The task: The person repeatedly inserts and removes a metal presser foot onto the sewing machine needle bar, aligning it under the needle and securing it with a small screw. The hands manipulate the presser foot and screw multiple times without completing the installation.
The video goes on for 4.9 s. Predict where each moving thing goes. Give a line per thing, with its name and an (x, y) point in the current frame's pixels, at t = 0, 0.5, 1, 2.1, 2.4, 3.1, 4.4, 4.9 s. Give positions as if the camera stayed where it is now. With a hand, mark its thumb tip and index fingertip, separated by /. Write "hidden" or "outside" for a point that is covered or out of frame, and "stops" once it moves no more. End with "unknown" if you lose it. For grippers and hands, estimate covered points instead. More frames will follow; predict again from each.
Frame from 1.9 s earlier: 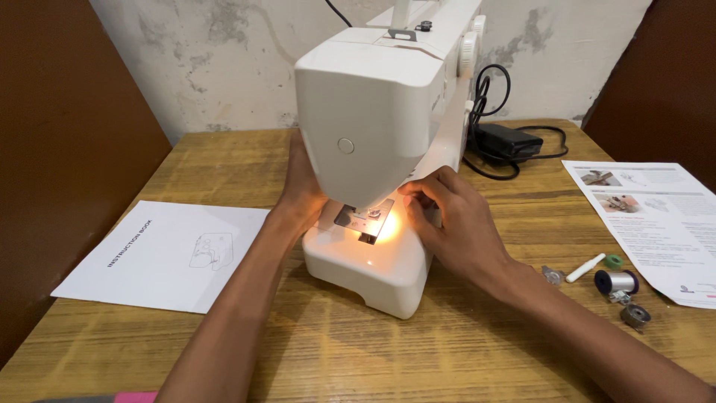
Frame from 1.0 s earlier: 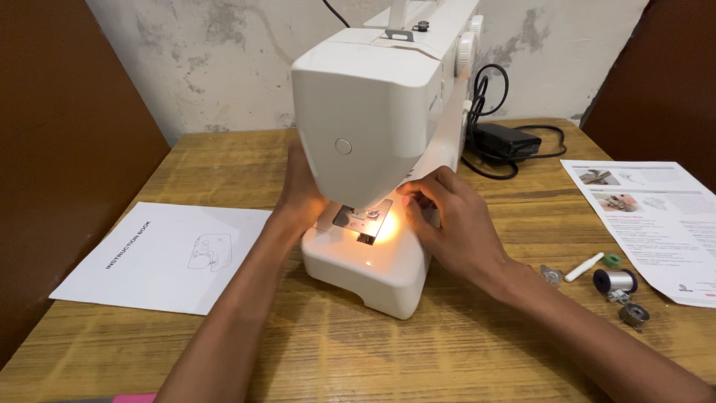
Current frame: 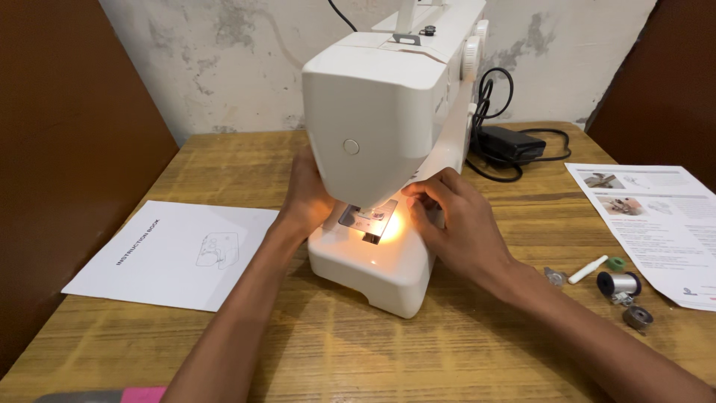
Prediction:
left hand: (351, 170)/(350, 166) (349, 167)/(353, 168) (359, 177)/(357, 169) (359, 176)/(358, 163) (361, 179)/(359, 169) (361, 179)/(358, 176) (342, 202)/(345, 199) (347, 204)/(350, 202)
right hand: (414, 205)/(412, 192) (432, 237)/(434, 221) (530, 350)/(519, 332) (466, 278)/(460, 260) (408, 228)/(405, 204) (389, 229)/(390, 196) (392, 232)/(395, 213) (389, 228)/(394, 214)

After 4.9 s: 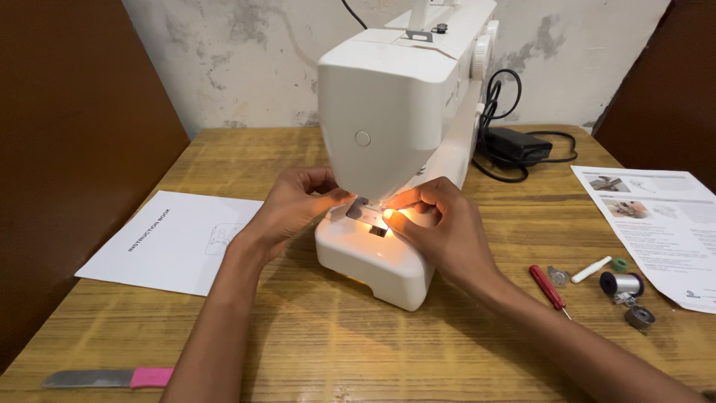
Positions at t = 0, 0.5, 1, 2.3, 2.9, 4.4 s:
left hand: (352, 195)/(354, 194) (354, 190)/(361, 184) (356, 189)/(361, 184) (356, 189)/(362, 182) (358, 188)/(363, 183) (348, 148)/(364, 150)

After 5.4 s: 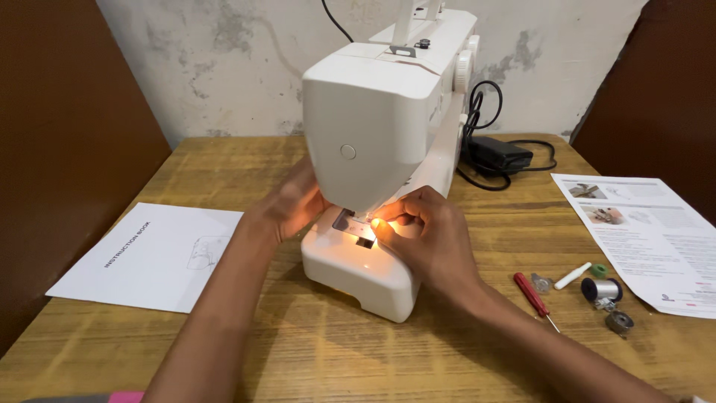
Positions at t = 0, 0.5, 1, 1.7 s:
left hand: (345, 156)/(357, 153) (342, 149)/(358, 150) (344, 184)/(353, 173) (346, 177)/(351, 159)

